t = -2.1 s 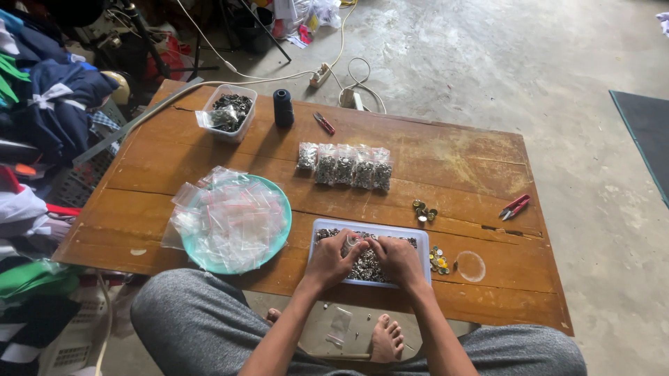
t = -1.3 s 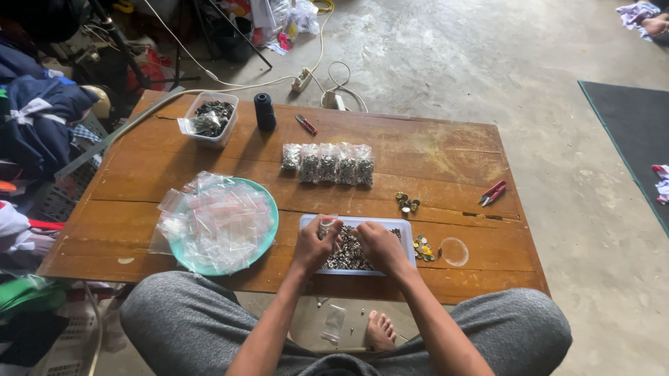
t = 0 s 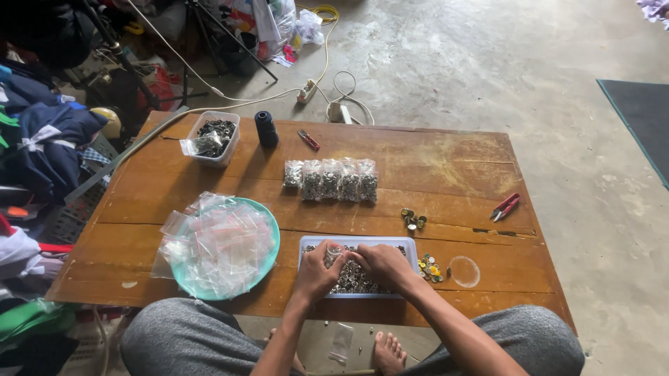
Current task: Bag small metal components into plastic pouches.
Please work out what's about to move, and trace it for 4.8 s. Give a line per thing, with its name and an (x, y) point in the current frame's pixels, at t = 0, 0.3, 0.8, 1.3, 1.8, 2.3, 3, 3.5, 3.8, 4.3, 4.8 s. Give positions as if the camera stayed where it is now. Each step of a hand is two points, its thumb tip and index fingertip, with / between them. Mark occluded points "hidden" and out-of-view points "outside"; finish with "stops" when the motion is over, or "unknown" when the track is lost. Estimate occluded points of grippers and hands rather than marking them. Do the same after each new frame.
clear pouch filled with metal parts: (332, 254) (333, 252) (347, 253) (347, 255) (348, 261) (349, 264) (350, 265) (347, 260) (347, 260) (349, 254) (352, 237)
left hand: (350, 254)/(344, 256) (349, 253)/(345, 254) (358, 253)/(351, 252) (354, 255)/(347, 255) (359, 265)/(350, 260) (365, 265)/(350, 266) (363, 267)/(351, 263) (360, 264)/(351, 257) (365, 264)/(353, 254) (361, 264)/(362, 248) (366, 252)/(361, 241)
right hand: (352, 254)/(362, 259) (353, 257)/(363, 261) (363, 251)/(364, 249) (371, 255)/(363, 251) (370, 255)/(363, 251) (359, 260)/(354, 259) (359, 259)/(355, 256) (360, 253)/(351, 251) (357, 249)/(347, 248) (361, 250)/(354, 243) (367, 228)/(364, 220)

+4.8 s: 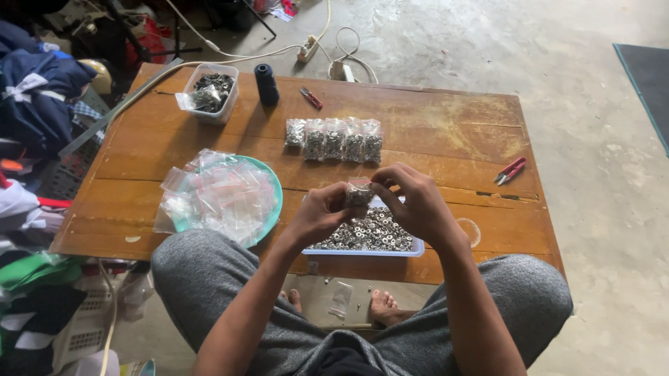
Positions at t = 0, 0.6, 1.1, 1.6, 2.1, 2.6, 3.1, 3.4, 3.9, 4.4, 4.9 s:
clear pouch filled with metal parts: (359, 195) (360, 198) (368, 189) (372, 186) (364, 189) (354, 187) (286, 162) (289, 164) (293, 154) stops
clear zip pouch: hidden hidden hidden hidden hidden hidden hidden hidden (217, 206) (248, 205) (360, 233)
left hand: (371, 213)/(366, 202) (380, 212)/(371, 202) (383, 202)/(378, 193) (387, 208)/(382, 186) (384, 200)/(382, 191) (364, 211)/(363, 187) (239, 179)/(236, 163) (218, 197)/(239, 181) (245, 210)/(224, 192) (247, 206)/(242, 207) (356, 229)/(357, 213)
right hand: (373, 189)/(370, 180) (369, 187)/(371, 180) (380, 174)/(378, 173) (375, 178)/(378, 178) (371, 184)/(374, 179) (358, 171)/(351, 170) (289, 150)/(283, 149) (298, 150)/(288, 144) (355, 197)/(342, 183) (369, 235)/(360, 226) (366, 238)/(365, 220)

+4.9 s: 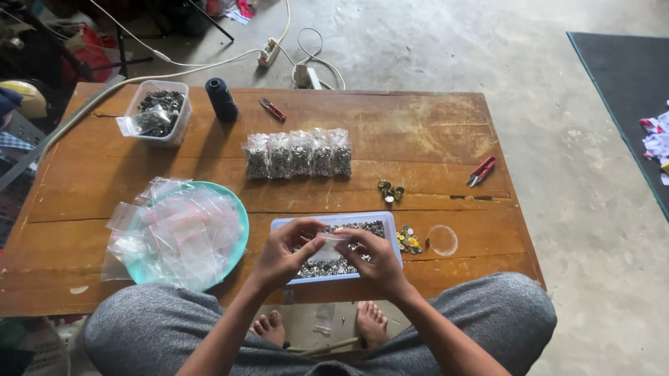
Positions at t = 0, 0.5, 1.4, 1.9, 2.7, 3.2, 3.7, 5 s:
clear zip pouch: (330, 245) (327, 247) (336, 257) (331, 259) (333, 248) (334, 250) (338, 258) (322, 245)
left hand: (325, 242)/(325, 225) (338, 247)/(334, 245) (339, 259)/(346, 240) (333, 274)/(336, 238) (311, 235)/(315, 240) (320, 241)/(316, 259) (348, 277)/(344, 243) (334, 254)/(332, 230)
right hand: (338, 250)/(335, 230) (344, 249)/(337, 223) (346, 271)/(334, 265) (335, 273)/(326, 253) (352, 261)/(339, 243) (343, 273)/(337, 255) (338, 274)/(330, 259) (334, 248)/(344, 233)

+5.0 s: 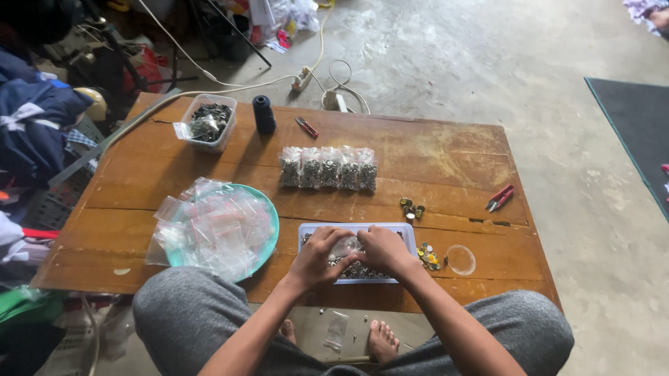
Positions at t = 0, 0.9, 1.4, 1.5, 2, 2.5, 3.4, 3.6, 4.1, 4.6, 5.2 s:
clear zip pouch: (344, 249) (350, 244) (350, 240) (350, 240) (349, 240) (349, 238) (330, 232) (332, 232) (331, 235) (328, 237) (334, 240)
left hand: (354, 258)/(354, 235) (358, 256)/(355, 232) (355, 253)/(352, 227) (356, 253)/(352, 224) (361, 251)/(358, 227) (362, 251)/(358, 226) (344, 237)/(338, 217) (345, 238)/(339, 215) (344, 241)/(338, 219) (344, 242)/(337, 219) (347, 249)/(341, 221)
right hand: (353, 255)/(363, 243) (371, 242)/(366, 243) (372, 239)/(366, 237) (370, 239)/(364, 235) (365, 236)/(357, 227) (368, 235)/(359, 224) (378, 246)/(377, 233) (368, 271)/(376, 244) (352, 248)/(350, 242) (366, 243)/(356, 234) (363, 248)/(355, 243)

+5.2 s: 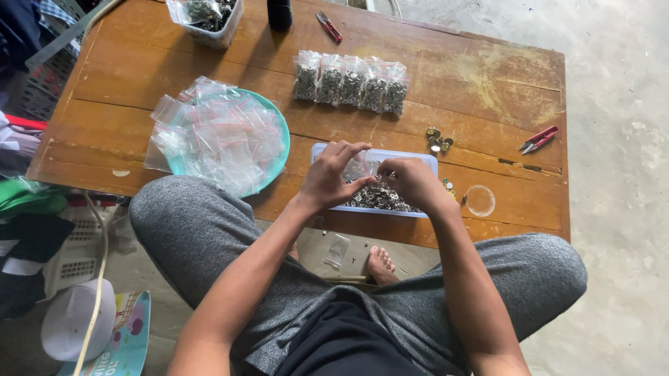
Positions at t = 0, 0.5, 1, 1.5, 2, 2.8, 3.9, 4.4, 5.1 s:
left hand: (372, 180)/(371, 147) (386, 186)/(384, 160) (388, 186)/(379, 161) (387, 185)/(386, 149) (384, 184)/(378, 156) (372, 168)/(362, 148) (387, 181)/(376, 165) (385, 176)/(371, 159) (381, 176)/(368, 161)
right hand: (387, 181)/(379, 174) (388, 168)/(385, 153) (391, 158)/(388, 147) (393, 153)/(389, 142) (390, 159)/(389, 148) (376, 182)/(368, 177) (395, 160)/(388, 147) (409, 171)/(406, 155) (387, 176)/(381, 172)

